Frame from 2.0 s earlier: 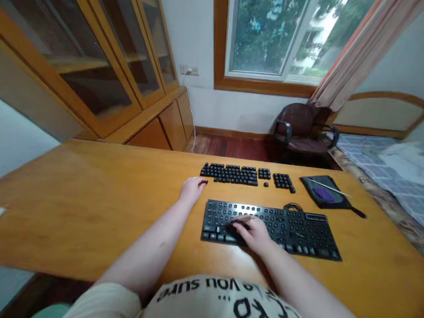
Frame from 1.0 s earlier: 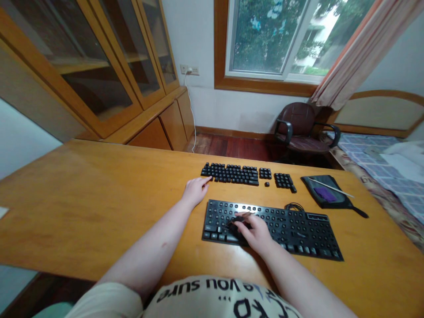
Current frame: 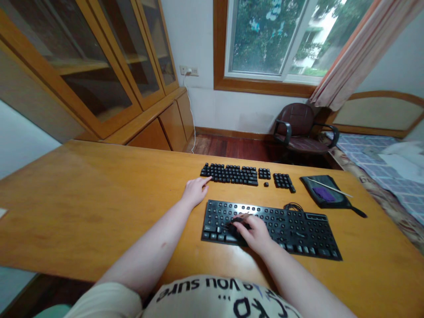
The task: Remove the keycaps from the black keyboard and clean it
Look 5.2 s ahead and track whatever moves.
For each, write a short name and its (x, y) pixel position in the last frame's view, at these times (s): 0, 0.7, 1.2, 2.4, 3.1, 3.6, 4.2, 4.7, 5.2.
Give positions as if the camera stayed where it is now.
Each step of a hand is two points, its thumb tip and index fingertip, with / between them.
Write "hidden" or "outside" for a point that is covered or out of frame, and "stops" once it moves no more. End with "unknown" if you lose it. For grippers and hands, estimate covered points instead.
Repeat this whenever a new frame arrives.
keycap puller tool: (238, 220) (238, 220) (239, 220) (225, 234) (234, 221) (233, 227) (235, 225) stops
black keycap: (218, 230) (218, 230) (218, 230) hidden hidden (221, 228) (202, 185) (208, 179) (209, 179)
left hand: (207, 186)/(211, 178) (208, 186)/(212, 179) (206, 185)/(210, 177) (220, 236)/(225, 227) (223, 232)/(224, 225) (221, 230)/(224, 225) (206, 187)/(207, 184) (208, 180)/(208, 177) (208, 180)/(210, 178)
right hand: (236, 224)/(233, 222) (236, 224)/(233, 222) (237, 223)/(232, 223) (226, 237)/(220, 236) (231, 223)/(226, 226) (229, 229)/(222, 230) (231, 228)/(225, 226) stops

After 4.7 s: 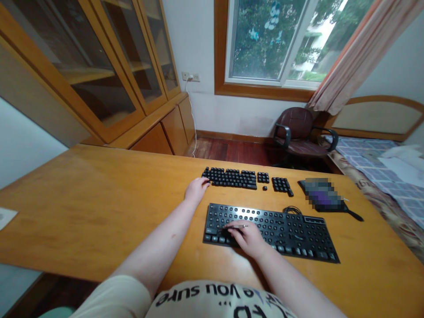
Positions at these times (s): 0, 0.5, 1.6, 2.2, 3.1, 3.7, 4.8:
keycap puller tool: (234, 227) (233, 226) (229, 214) (222, 225) (227, 220) (223, 228) (225, 223)
left hand: (209, 183)/(209, 180) (208, 184)/(210, 182) (213, 237)/(216, 222) (213, 236)/(217, 223) (214, 236)/(217, 222) (213, 236)/(218, 227) (213, 232)/(217, 227)
right hand: (231, 229)/(225, 228) (230, 228)/(225, 228) (226, 217)/(225, 220) (220, 227)/(220, 230) (225, 221)/(223, 226) (221, 230)/(215, 231) (222, 228)/(219, 219)

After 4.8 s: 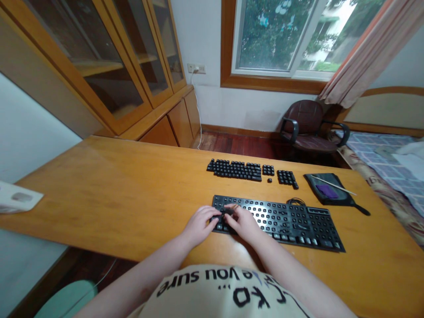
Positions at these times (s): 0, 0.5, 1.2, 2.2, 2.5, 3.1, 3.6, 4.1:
keycap puller tool: (229, 211) (229, 214) (237, 210) stops
wide black keycap: (217, 217) (217, 217) (218, 216) (207, 175) (207, 175) (208, 173) stops
left hand: (217, 219)/(222, 215) (220, 224)/(224, 217) (217, 219)/(221, 214) (206, 172)/(206, 170) (206, 177)/(206, 174) (207, 179)/(209, 173) stops
right hand: (226, 216)/(223, 208) (227, 218)/(222, 216) (233, 211)/(230, 210) (236, 209)/(233, 206) stops

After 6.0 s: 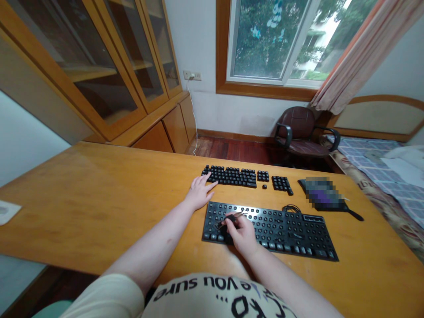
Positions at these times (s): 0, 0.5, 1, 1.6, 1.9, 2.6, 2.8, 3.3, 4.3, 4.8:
keycap puller tool: (231, 218) (231, 218) (231, 218) (216, 232) (217, 231) (216, 226) (212, 226) (211, 224) (210, 229) (215, 232)
left hand: (213, 192)/(217, 183) (213, 193)/(217, 184) (208, 205)/(213, 203) (213, 240)/(214, 226) (211, 240)/(213, 231) (210, 241)/(211, 227) (210, 241)/(210, 230) (211, 243)/(210, 231) (211, 241)/(211, 233) (207, 239)/(211, 234)
right hand: (227, 221)/(225, 216) (227, 221)/(225, 216) (230, 219)/(225, 216) (214, 234)/(209, 234) (214, 232)/(209, 232) (214, 230)/(210, 223) (209, 230)/(209, 230) (207, 228)/(209, 232) (206, 235)/(204, 238) (209, 237)/(207, 239)

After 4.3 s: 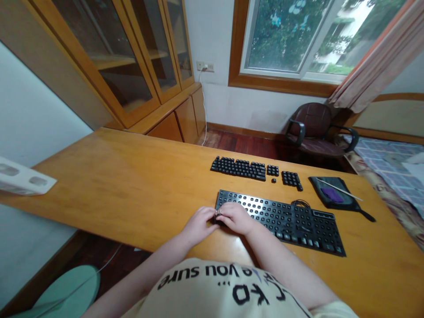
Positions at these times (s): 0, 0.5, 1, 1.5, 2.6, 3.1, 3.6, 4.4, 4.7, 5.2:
keycap puller tool: (220, 214) (225, 217) (220, 213) (221, 213) (234, 197) stops
black keycap: (214, 220) (214, 220) (214, 220) hidden (222, 203) (219, 203) (221, 202) (209, 176) stops
left hand: (220, 225)/(220, 218) (216, 223)/(220, 219) (220, 224)/(220, 219) (219, 223)/(221, 219) (225, 205)/(226, 197) (223, 206)/(226, 197) (222, 202)/(225, 199) (212, 176)/(212, 173) stops
right hand: (217, 218)/(214, 221) (219, 220)/(217, 222) (217, 216)/(216, 217) (218, 217)/(216, 218) (234, 197)/(229, 199) (230, 199)/(225, 202) (231, 199)/(225, 201) (233, 198)/(227, 198) stops

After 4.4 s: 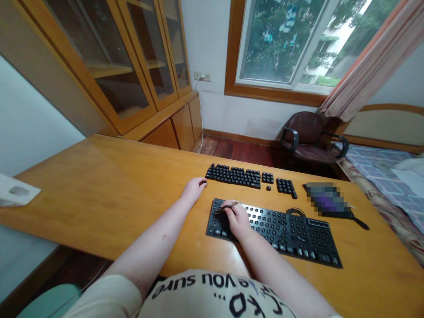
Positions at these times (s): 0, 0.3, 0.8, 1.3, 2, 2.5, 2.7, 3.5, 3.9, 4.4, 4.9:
left hand: (207, 184)/(207, 181) (204, 182)/(204, 180) (204, 184)/(207, 182) (205, 183)/(208, 181) (205, 184)/(207, 181) (204, 183)/(208, 179) (204, 183)/(208, 179) (208, 185)/(204, 172) stops

